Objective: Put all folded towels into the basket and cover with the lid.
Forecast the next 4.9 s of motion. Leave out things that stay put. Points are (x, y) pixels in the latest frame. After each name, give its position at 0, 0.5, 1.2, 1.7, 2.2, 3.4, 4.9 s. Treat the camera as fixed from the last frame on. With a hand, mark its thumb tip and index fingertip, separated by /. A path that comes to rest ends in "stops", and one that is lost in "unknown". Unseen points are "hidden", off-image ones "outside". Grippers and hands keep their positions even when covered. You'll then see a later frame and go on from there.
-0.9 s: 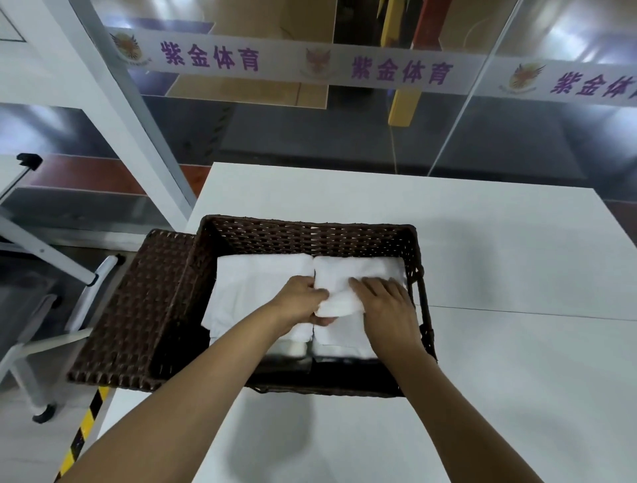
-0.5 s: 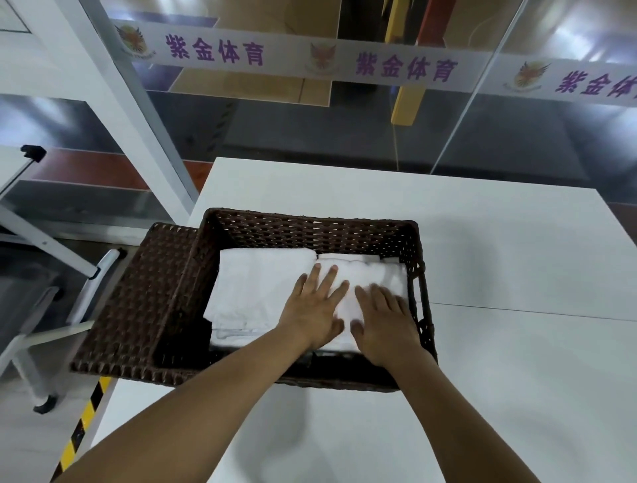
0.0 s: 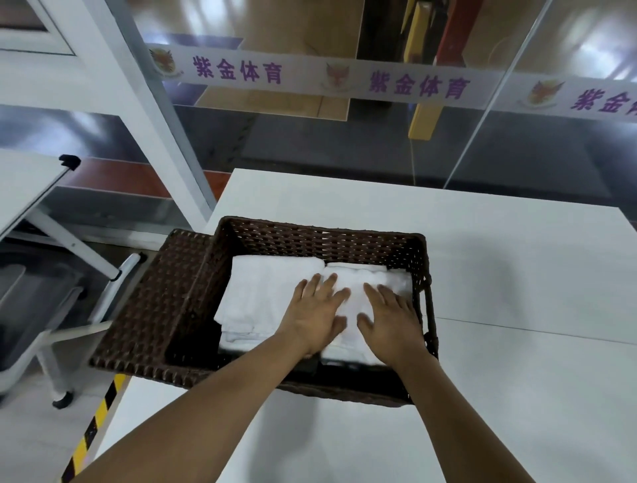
brown woven basket lid: (161, 303) (161, 303) (161, 303) (161, 303) (128, 404) outside (312, 297)
left hand: (345, 316)/(347, 284) (222, 295)/(229, 274) (100, 355)/(113, 328) (124, 418)/(137, 379) (109, 462)/(122, 450) outside (199, 303)/(200, 282)
right hand: (361, 314)/(369, 282) (277, 287)/(288, 253) (108, 355)/(123, 322) (154, 417)/(169, 382) outside outside (413, 326)/(421, 323)

